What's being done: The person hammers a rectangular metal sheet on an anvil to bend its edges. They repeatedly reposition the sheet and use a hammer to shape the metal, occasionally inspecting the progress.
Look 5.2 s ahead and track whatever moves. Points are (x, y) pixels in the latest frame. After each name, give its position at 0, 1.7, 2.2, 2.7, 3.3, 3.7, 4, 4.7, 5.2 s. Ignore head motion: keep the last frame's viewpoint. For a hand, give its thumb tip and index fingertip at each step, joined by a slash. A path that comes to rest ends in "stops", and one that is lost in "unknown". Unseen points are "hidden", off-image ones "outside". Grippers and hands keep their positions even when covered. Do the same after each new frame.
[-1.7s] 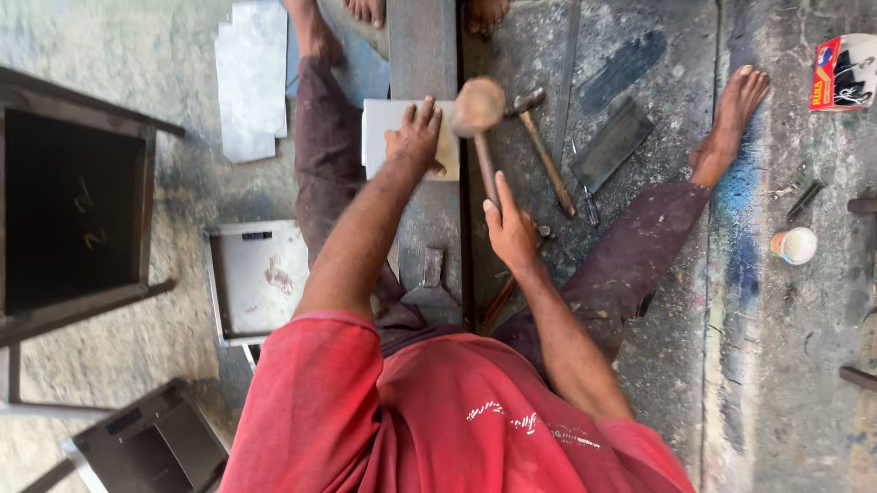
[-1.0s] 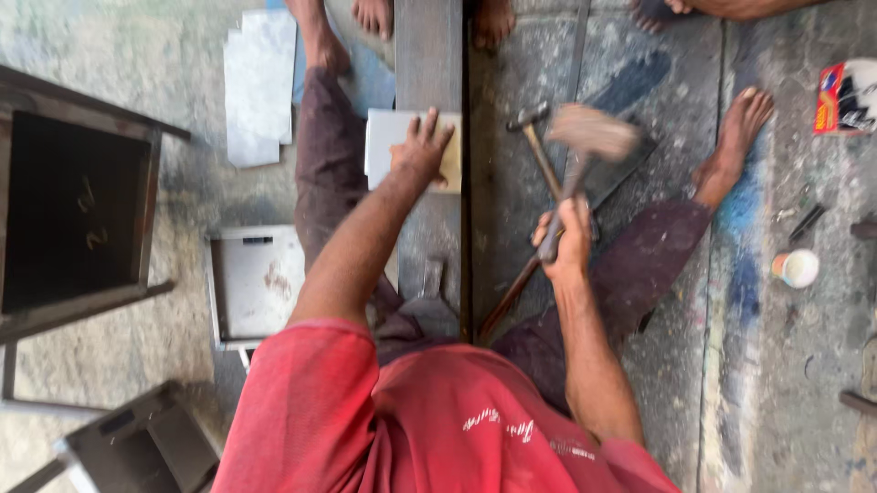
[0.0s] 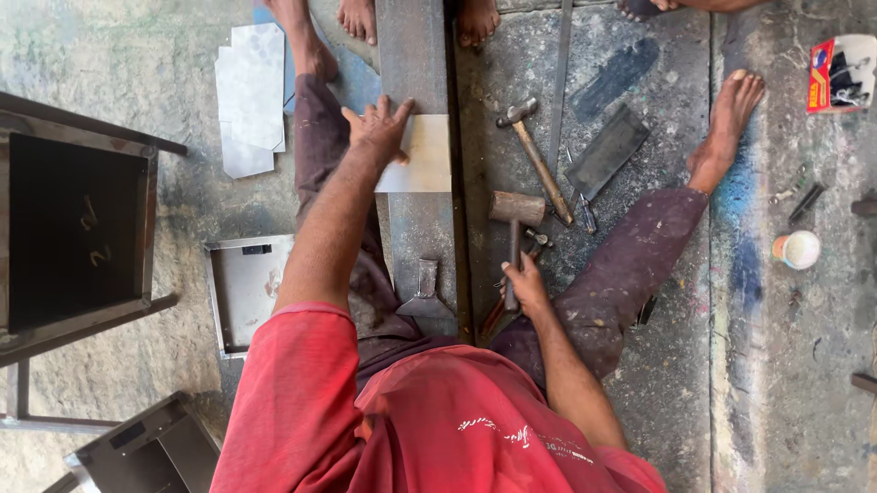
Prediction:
rectangular metal sheet with bent edges: (408, 153) (406, 177) (406, 177) (408, 168) (372, 158) (390, 150) (399, 135) (372, 160) (375, 157)
ball-peen hammer with reddish handle: (504, 293) (504, 293) (504, 293) (519, 286) (558, 258) (482, 220) (454, 216) (506, 288) (498, 283)
right hand: (499, 257)/(507, 239) (318, 413)/(309, 391) (393, 369)/(382, 359) (524, 250)/(533, 260) (567, 222)/(576, 214) (487, 243)/(485, 213) (461, 241)/(451, 212) (494, 272)/(486, 251) (499, 308)/(494, 301)

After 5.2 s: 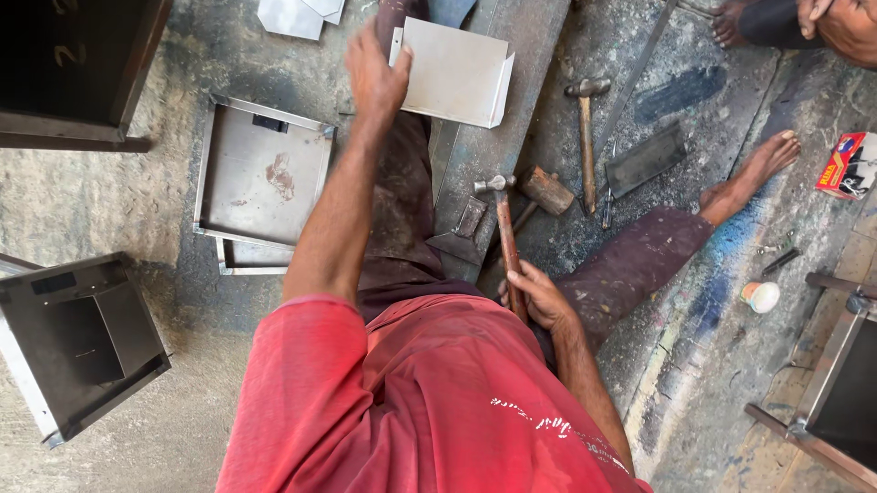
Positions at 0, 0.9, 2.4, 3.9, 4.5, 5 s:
ball-peen hammer with reddish handle: (508, 246) (599, 260) (515, 87) (675, 99) (545, 137) (571, 82)
wide flat steel chisel: (463, 234) (449, 164) (482, 86) (488, 101) (492, 103) (490, 88)
left hand: (409, 47)/(380, 13) (451, 148)/(446, 142) (506, 88)/(502, 61) (506, 114)/(498, 84) (511, 117)/(502, 83) (512, 88)/(511, 57)
right hand: (511, 269)/(503, 262) (569, 280)/(580, 270) (551, 137)/(556, 86) (606, 185)/(620, 154) (569, 184)/(578, 140) (587, 171)/(615, 126)

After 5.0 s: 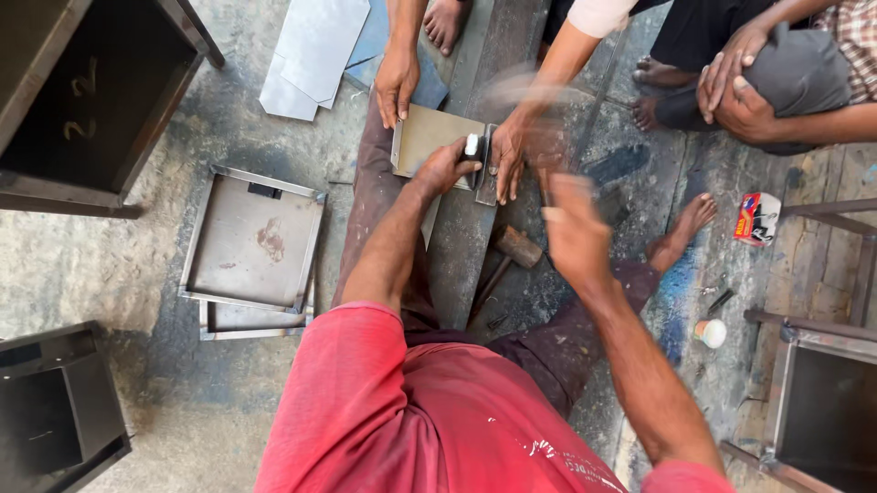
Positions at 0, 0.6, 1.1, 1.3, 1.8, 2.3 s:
ball-peen hammer with reddish handle: (545, 151) (522, 162) (545, 199) (575, 273) (548, 308) (546, 285)
wide flat steel chisel: (471, 159) (479, 144) (474, 146) (451, 172) (442, 266) (442, 266)
left hand: (486, 160)/(483, 136) (492, 151)/(487, 123) (481, 153)/(471, 127) (451, 168)/(450, 162) (440, 236)/(415, 224) (442, 161)/(427, 148)
right hand: (561, 221)/(581, 184) (542, 207)/(544, 165) (562, 247)/(572, 213) (566, 302)/(581, 278) (541, 334)/(553, 315) (541, 323)/(550, 301)

